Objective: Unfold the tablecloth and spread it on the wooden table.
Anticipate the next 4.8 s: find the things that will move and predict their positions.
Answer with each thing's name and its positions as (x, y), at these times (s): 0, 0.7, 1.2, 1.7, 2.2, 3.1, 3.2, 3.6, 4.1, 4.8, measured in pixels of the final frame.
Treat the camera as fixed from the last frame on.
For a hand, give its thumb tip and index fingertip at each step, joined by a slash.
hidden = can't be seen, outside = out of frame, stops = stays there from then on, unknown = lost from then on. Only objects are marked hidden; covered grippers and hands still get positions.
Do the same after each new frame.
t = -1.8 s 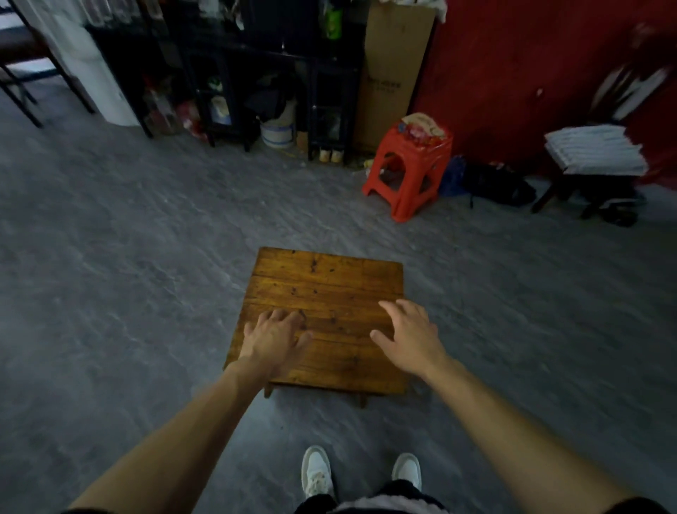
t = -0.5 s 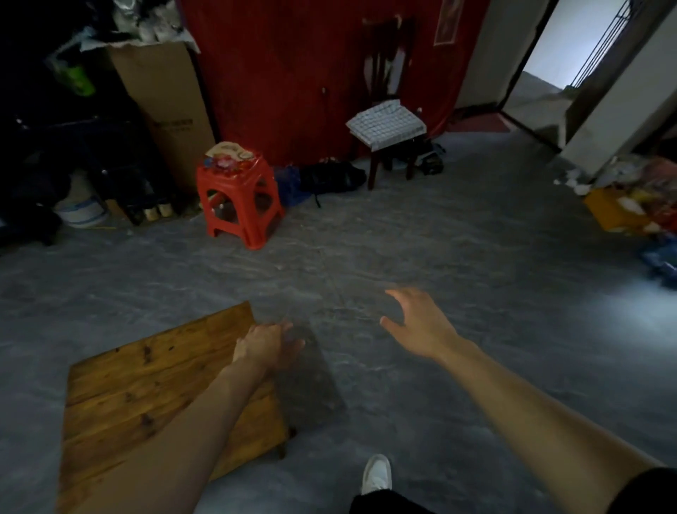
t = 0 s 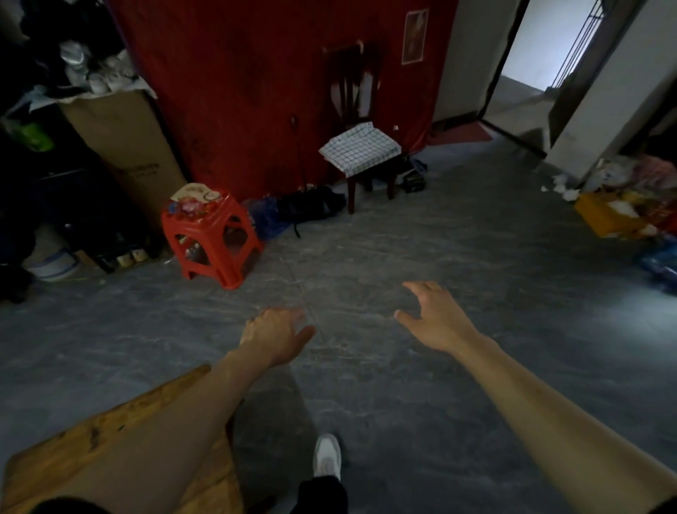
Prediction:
left hand: (313, 328)/(304, 316) (339, 202)/(331, 197) (345, 152)/(334, 145) (331, 119)/(322, 112) (312, 99)/(308, 99) (319, 126)/(319, 125) (321, 135)/(323, 130) (327, 160)/(336, 144) (330, 156)/(335, 152) (329, 161)/(339, 146)
right hand: (395, 311)/(406, 281) (390, 183)/(400, 168) (399, 134)/(404, 123) (372, 108)/(375, 99) (343, 91)/(347, 86) (336, 124)/(343, 122) (335, 133)/(342, 130) (332, 162)/(342, 147) (334, 162)/(345, 152) (343, 153)/(345, 154)

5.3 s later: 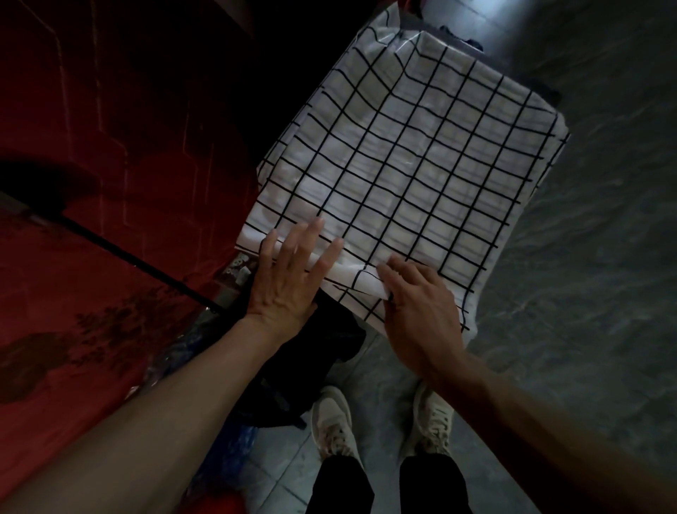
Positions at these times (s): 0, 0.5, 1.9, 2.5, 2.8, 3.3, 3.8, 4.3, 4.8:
left hand: (312, 300)/(333, 236) (320, 281)/(317, 256) unknown
right hand: (388, 295)/(380, 267) (367, 301)/(381, 263) unknown

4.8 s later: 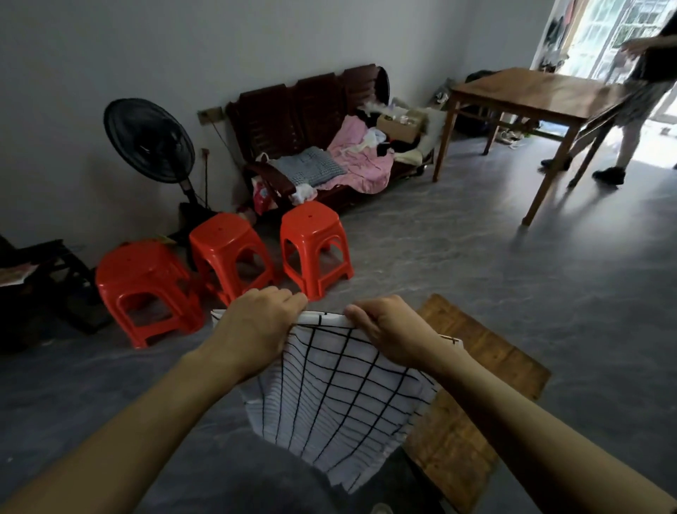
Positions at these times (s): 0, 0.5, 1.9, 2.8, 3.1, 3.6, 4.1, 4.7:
white tablecloth with black grid: (336, 392) (321, 314) (309, 272) (297, 272) (294, 271) (306, 253) (350, 229) (417, 199)
left hand: (287, 323)/(295, 320) (295, 257)/(304, 257) (316, 229)/(315, 224) (307, 246)/(313, 220) (277, 232)/(276, 233) (292, 204)/(285, 202) (332, 167)/(326, 167) (406, 153)/(400, 150)
right hand: (346, 307)/(364, 332) (334, 252)/(343, 267) (332, 235)/(333, 244) (316, 233)/(312, 240) (336, 231)/(333, 241) (378, 224)/(379, 230) (425, 215)/(431, 214) (492, 188)/(497, 189)

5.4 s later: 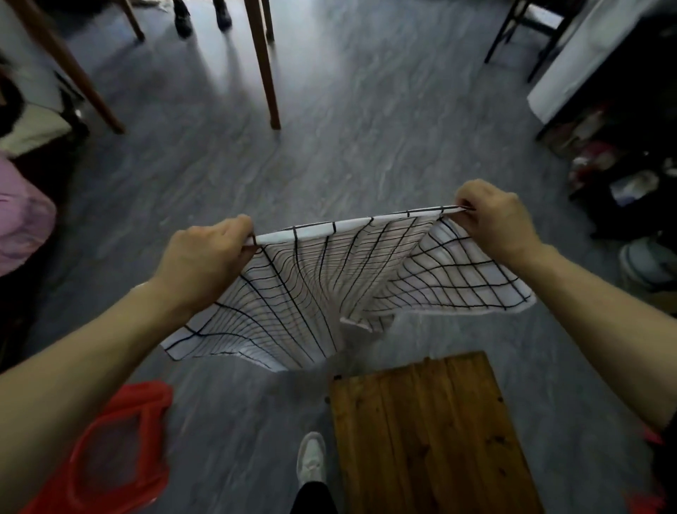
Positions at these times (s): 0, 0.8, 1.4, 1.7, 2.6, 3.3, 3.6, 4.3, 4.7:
white tablecloth with black grid: (344, 291) (568, 428) (625, 435) (633, 446) outside outside outside outside outside
left hand: (250, 240)/(237, 241) (472, 480)/(458, 469) outside/(549, 513) outside/(551, 513) outside outside outside outside outside
right hand: (448, 209)/(464, 206) outside outside outside outside outside outside outside outside

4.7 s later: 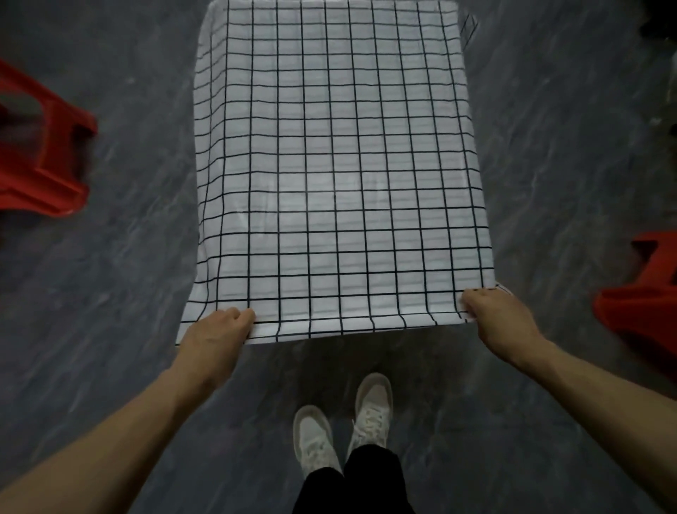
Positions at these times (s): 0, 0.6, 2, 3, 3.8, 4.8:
white tablecloth with black grid: (336, 164) (342, 143) (342, 143) (358, 125) (357, 139) (371, 134)
left hand: (228, 340)/(239, 333) (321, 287)/(314, 220) (368, 279)/(375, 211) (415, 263)/(432, 205) (484, 248)/(482, 223) (477, 254)/(476, 222)
right hand: (481, 315)/(472, 316) (390, 273)/(391, 216) (445, 265)/(443, 201) (482, 276)/(500, 250) (507, 291)/(513, 287) (472, 259)/(483, 242)

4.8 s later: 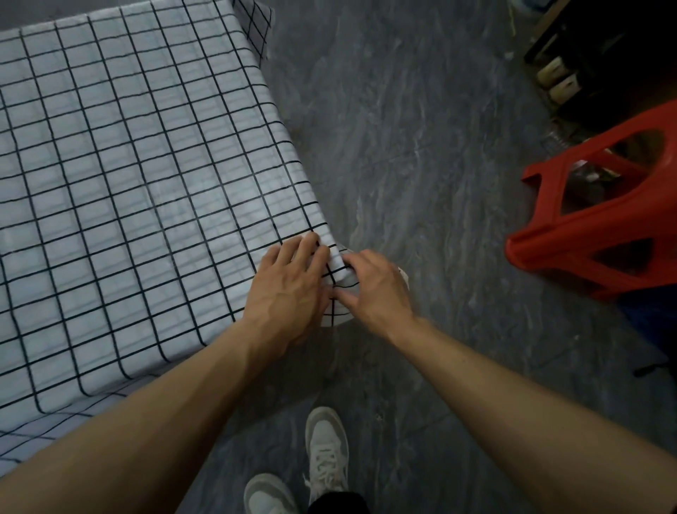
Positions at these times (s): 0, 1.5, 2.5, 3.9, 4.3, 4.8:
white tablecloth with black grid: (122, 196) (88, 207) (99, 217) (150, 189) stops
left hand: (329, 285)/(319, 247) (109, 388)/(103, 352) outside (25, 409)/outside (21, 442)/outside (47, 389)/(1, 341)
right hand: (331, 288)/(340, 262) (222, 334)/(187, 295) (104, 406)/(38, 353) (106, 420)/(40, 357) (103, 420)/(37, 355) (76, 423)/(38, 353)

